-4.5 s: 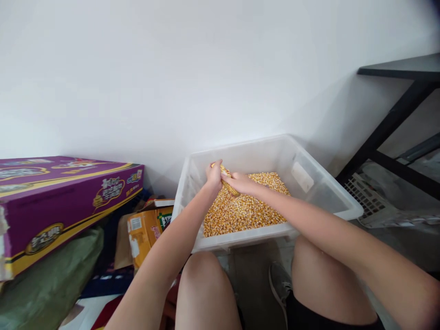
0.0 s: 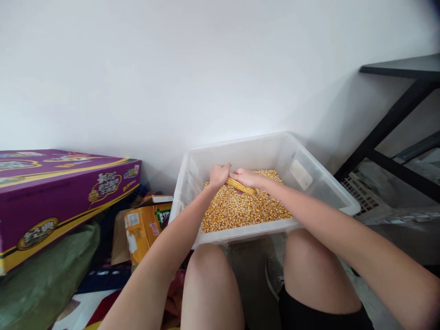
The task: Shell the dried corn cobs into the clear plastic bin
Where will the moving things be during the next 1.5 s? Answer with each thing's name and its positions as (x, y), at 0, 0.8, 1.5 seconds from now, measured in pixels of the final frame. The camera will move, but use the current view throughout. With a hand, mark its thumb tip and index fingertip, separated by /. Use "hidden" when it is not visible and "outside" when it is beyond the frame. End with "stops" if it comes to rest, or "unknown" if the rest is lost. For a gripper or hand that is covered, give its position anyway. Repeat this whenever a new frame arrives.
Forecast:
left hand: (229, 165)/(230, 175) (226, 174)/(228, 182) (236, 169)/(235, 176)
right hand: (225, 173)/(233, 187) (228, 180)/(231, 189) (245, 178)/(245, 180)

